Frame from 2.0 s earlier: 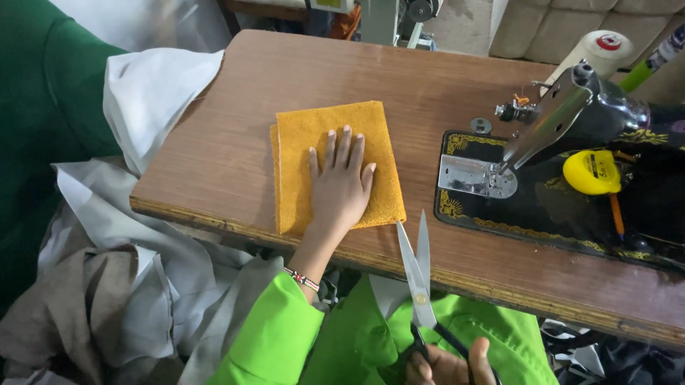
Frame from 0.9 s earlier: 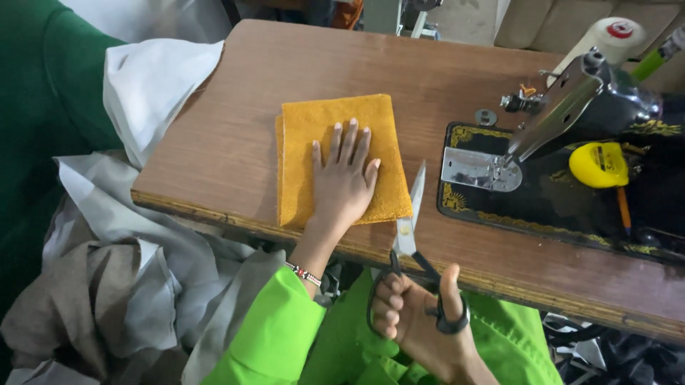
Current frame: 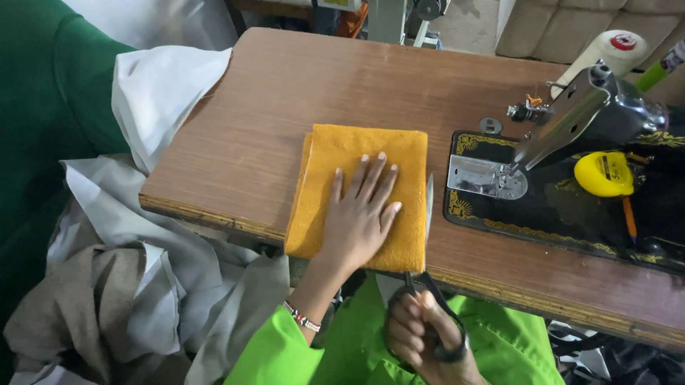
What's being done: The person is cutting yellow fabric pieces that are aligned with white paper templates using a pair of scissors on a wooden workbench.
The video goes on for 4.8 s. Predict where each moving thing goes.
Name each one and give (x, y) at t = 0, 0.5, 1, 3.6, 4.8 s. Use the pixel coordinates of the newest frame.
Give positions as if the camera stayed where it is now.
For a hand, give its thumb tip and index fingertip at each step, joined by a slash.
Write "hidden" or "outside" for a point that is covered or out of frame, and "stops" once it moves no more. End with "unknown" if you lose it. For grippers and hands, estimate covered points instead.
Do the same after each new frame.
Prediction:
black-handled tailor scissors: (420, 274) (429, 254) (432, 229) (431, 307) (411, 270)
stack of yellow fabric with white templates: (360, 198) (363, 203) (363, 201) (336, 193) (332, 206)
left hand: (400, 204)/(395, 167) (403, 217)/(402, 177) (399, 224)/(405, 183) (383, 181)/(363, 145) (383, 200)/(374, 163)
right hand: (428, 295)/(419, 318) (441, 270)/(429, 301) (461, 246)/(419, 268) (497, 347)/(432, 376) (440, 284)/(400, 314)

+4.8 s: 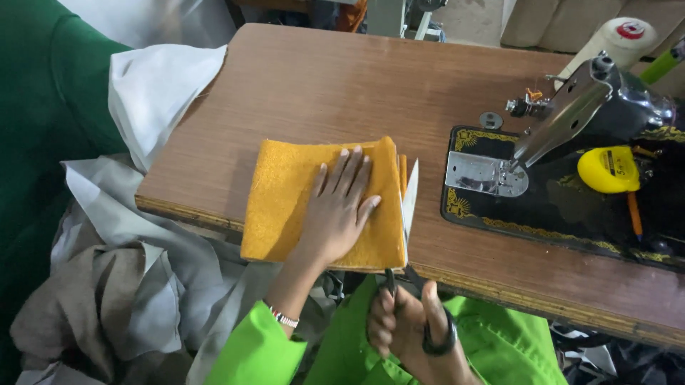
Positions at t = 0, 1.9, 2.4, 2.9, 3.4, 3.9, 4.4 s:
black-handled tailor scissors: (405, 267) (424, 306) (406, 265) (407, 266) (406, 259) (410, 266) (398, 265)
stack of yellow fabric with white templates: (325, 203) (324, 176) (324, 177) (326, 187) (323, 185) (323, 187) (325, 199)
left hand: (377, 197)/(367, 159) (368, 159)/(353, 126) (368, 160)/(353, 127) (372, 173)/(357, 139) (369, 151)/(361, 122) (369, 152)/(363, 124) (374, 167)/(371, 137)
right hand: (434, 282)/(393, 312) (478, 338)/(429, 378) (437, 286)/(420, 321) (448, 288)/(406, 324) (451, 282)/(405, 315) (448, 290)/(409, 324) (416, 287)/(397, 314)

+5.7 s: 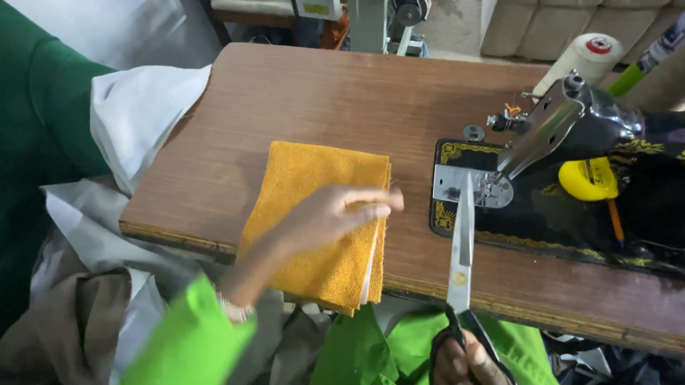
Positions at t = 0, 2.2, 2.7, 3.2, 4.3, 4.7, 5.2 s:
black-handled tailor scissors: (459, 289) (391, 320) (397, 314) (397, 300) (404, 305) (396, 274) (392, 283)
stack of yellow fabric with white templates: (319, 222) (309, 200) (312, 203) (311, 203) (312, 202) (310, 203) (315, 208)
left hand: (388, 209)/(403, 205) (349, 181)/(335, 153) (348, 178)/(327, 152) (348, 179)/(326, 151) (350, 179)/(328, 151) (349, 180)/(328, 151) (356, 188)/(340, 157)
right hand: (474, 344)/(460, 370) (432, 359)/outside (425, 362)/outside (431, 334)/(408, 364) (452, 334)/(412, 372) (445, 290)/(402, 335) (433, 312)/(388, 341)

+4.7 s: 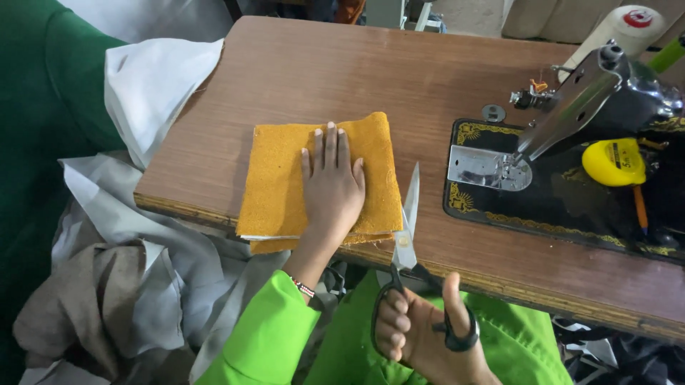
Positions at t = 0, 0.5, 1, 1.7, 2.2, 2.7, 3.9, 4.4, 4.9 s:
black-handled tailor scissors: (405, 255) (399, 265) (406, 251) (467, 188) (438, 247) (414, 296) (390, 264) (391, 260) (400, 238)
stack of yellow fabric with white templates: (320, 182) (325, 187) (327, 199) (329, 204) (314, 168) (314, 167) (316, 191) (319, 201) (321, 204)
left hand: (360, 160)/(340, 130) (367, 168)/(352, 136) (371, 182)/(355, 148) (371, 186)/(355, 151) (345, 140)/(324, 115) (345, 139)/(325, 114) (353, 166)/(332, 135) (357, 177)/(337, 147) (361, 186)/(343, 153)
right hand: (454, 273)/(407, 315) (440, 294)/(393, 321) (420, 271)/(392, 299) (475, 221)/(463, 248) unknown

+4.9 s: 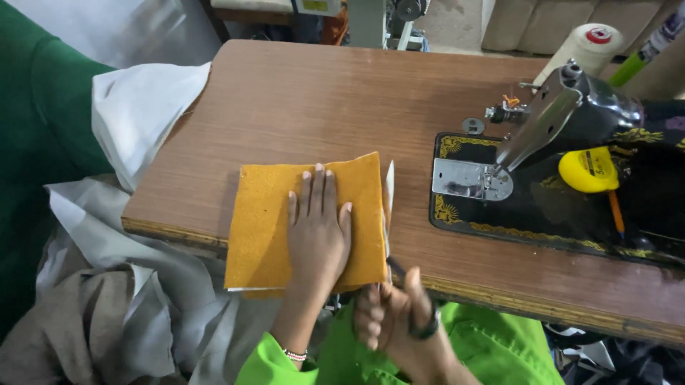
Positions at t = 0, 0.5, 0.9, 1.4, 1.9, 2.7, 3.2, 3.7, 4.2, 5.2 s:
black-handled tailor scissors: (386, 255) (409, 237) (509, 272) (511, 271) (511, 270) (513, 270) (511, 265) (511, 266) stops
stack of yellow fabric with white templates: (308, 225) (310, 229) (307, 202) (309, 200) (307, 198) (306, 199) (315, 198) (324, 187) (252, 157) (276, 192)
left hand: (347, 204)/(328, 173) (349, 209)/(330, 175) (373, 179)/(351, 166) (335, 190)/(330, 183) (328, 192)/(318, 186) (243, 167)/(261, 149) (257, 193)/(234, 173) (264, 190)/(254, 187) (279, 198)/(290, 187) (271, 218)/(297, 216)
right hand: (418, 270)/(375, 303) (427, 258)/(422, 294) (523, 336)/(524, 323) (507, 326)/(514, 319) (503, 326)/(511, 316) (505, 329)/(513, 317) (503, 329)/(510, 321) (500, 325)/(511, 323) (502, 332)/(510, 320) (502, 331)/(511, 316)

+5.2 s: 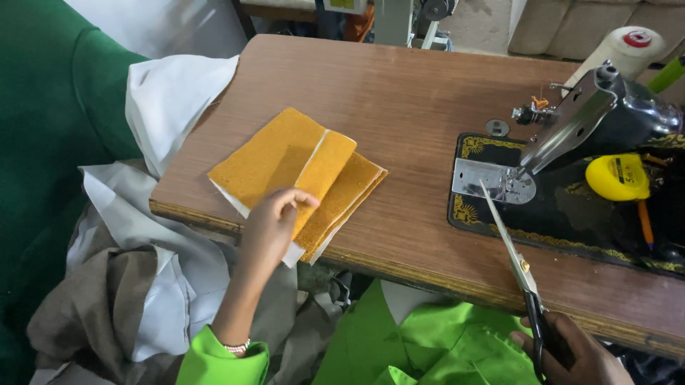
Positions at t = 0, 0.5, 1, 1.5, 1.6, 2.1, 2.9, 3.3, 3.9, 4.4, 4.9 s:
black-handled tailor scissors: (523, 274) (524, 276) (521, 276) (522, 275) (520, 275) (521, 275) (523, 275) (521, 274) (521, 254) (512, 218) (510, 218)
stack of yellow fabric with white templates: (296, 182) (296, 181) (279, 177) (279, 178) (278, 178) (278, 179) (277, 180) (278, 181) (281, 177) stops
left hand: (290, 207)/(315, 206) (318, 216)/(315, 203) (258, 203)/(258, 204) (248, 212)/(272, 213) (282, 229)/(283, 209) (255, 198)/(254, 197) (264, 203)/(268, 193) (273, 198)/(273, 200) (300, 206)/(304, 194) (285, 200)/(298, 195) (301, 210)/(301, 206)
right hand: (513, 334)/(524, 321) (513, 333)/(526, 325) (513, 338)/(525, 326) (512, 334)/(526, 331) (511, 334)/(525, 327) (512, 334)/(524, 325) (513, 338)/(525, 320) (513, 335)/(524, 321) (560, 316)/(553, 289) (544, 279)/(547, 254) (433, 301)/(433, 284)

